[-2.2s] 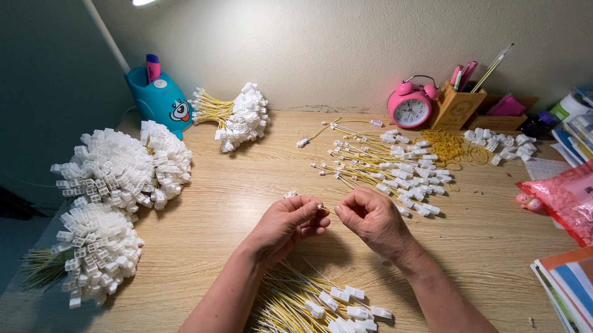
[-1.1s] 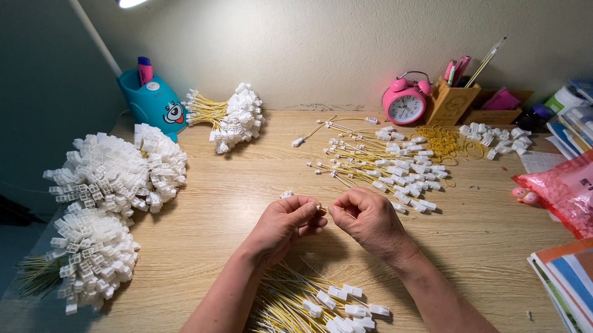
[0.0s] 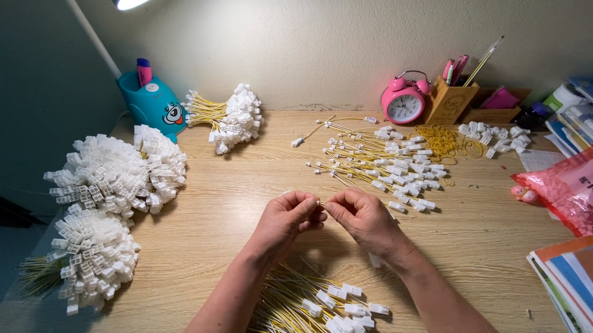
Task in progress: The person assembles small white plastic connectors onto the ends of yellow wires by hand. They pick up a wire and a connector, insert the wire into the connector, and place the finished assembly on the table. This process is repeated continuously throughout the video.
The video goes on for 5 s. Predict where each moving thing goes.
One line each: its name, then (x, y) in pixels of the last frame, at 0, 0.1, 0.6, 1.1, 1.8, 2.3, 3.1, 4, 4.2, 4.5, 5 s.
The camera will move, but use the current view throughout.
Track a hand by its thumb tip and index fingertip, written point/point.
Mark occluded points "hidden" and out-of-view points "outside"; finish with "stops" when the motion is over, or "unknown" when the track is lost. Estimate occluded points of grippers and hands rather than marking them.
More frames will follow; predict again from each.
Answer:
yellow wire with white plug: (341, 220) (332, 204) (327, 191) (325, 190) (357, 190) stops
yellow wire with white plug: (330, 280) (330, 280) (330, 280) (330, 280) (330, 280) (329, 278) (331, 244) (345, 228) (341, 216) (335, 212) (340, 197)
small white connector: (319, 203) (309, 195) (290, 184) (284, 185) (331, 174) stops
left hand: (314, 198)/(317, 200) (305, 192)/(307, 193) (279, 180)/(277, 180) (276, 180)/(269, 177) (287, 182)/(282, 178) (296, 188)/(293, 182) (323, 212)/(329, 227) (319, 234)/(324, 234) (302, 215)/(308, 208) (301, 209)/(302, 200) (301, 195)/(289, 177)
right hand: (328, 206)/(326, 207) (328, 208)/(325, 207) (351, 199)/(343, 197) (346, 199)/(348, 173) (366, 191)/(372, 172) (353, 299)/(348, 278) (370, 250)/(364, 234) (377, 229)/(366, 226) (386, 223)/(378, 219) (369, 218)/(362, 207) (361, 208)/(357, 192)

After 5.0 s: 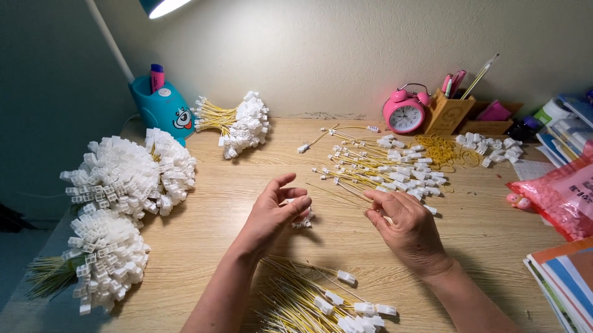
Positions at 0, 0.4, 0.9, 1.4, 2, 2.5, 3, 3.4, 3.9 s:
yellow wire with white plug: (347, 201) (324, 202) (327, 203) (345, 211) (351, 211) (352, 212) (349, 219) stops
left hand: (310, 198)/(296, 181) (343, 206)/(344, 203) (339, 205)/(341, 214) (312, 192)/(314, 201) (325, 201)/(322, 203) (319, 201)/(318, 205) (293, 199)/(293, 197) (307, 201)/(306, 198) (308, 196)/(307, 196)
right hand: (367, 211)/(364, 196) (349, 213)/(348, 191) (346, 224)/(351, 191) (363, 228)/(364, 201) (328, 206)/(327, 207) (333, 204)/(332, 211) (332, 205)/(331, 214) stops

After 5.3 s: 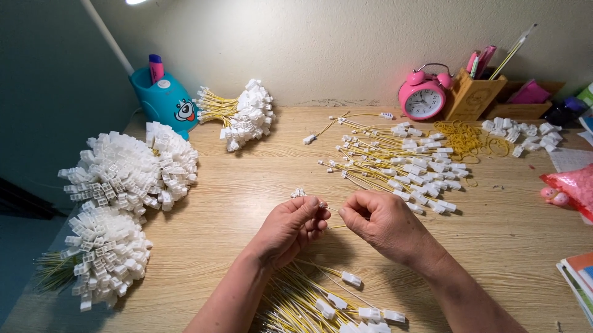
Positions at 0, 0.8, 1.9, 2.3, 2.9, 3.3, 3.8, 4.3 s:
left hand: (316, 197)/(324, 206) (321, 202)/(324, 211) (327, 203)/(327, 214) (321, 200)/(324, 211) stops
right hand: (342, 214)/(349, 223) (343, 215)/(350, 225) (342, 214)/(346, 222) (340, 212)/(342, 218) (337, 211)/(338, 215) (340, 208)/(343, 214) stops

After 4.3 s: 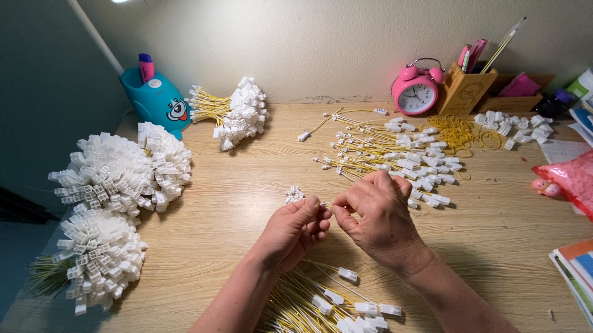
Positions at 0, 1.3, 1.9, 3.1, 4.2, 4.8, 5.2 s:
right hand: (333, 205)/(341, 212) (335, 205)/(341, 213) (335, 205)/(342, 214) (338, 205)/(345, 216) (333, 211)/(338, 192) (332, 212)/(339, 220) (334, 204)/(339, 208)

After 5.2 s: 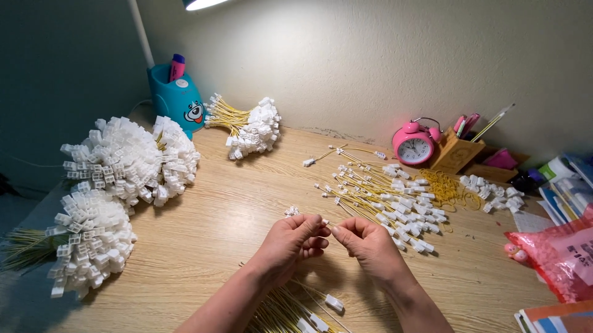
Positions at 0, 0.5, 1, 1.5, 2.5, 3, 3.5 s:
yellow wire with white plug: (350, 237) (346, 238) (347, 242) (349, 240) (385, 234) (385, 234) hidden
yellow wire with white plug: (310, 289) (310, 289) (310, 289) (310, 289) (309, 285) (342, 245) (354, 260)
left hand: (320, 217)/(323, 227) (323, 220)/(322, 229) (323, 222)/(321, 229) (323, 223)/(321, 232) (309, 213)/(314, 207) (310, 205)/(315, 208) (347, 258)/(340, 267)
right hand: (333, 230)/(336, 235) (335, 231)/(334, 238) (334, 236)/(336, 238) (329, 234)/(332, 239) (326, 299)/(328, 281) (376, 261)/(377, 250) (355, 264)/(357, 256)

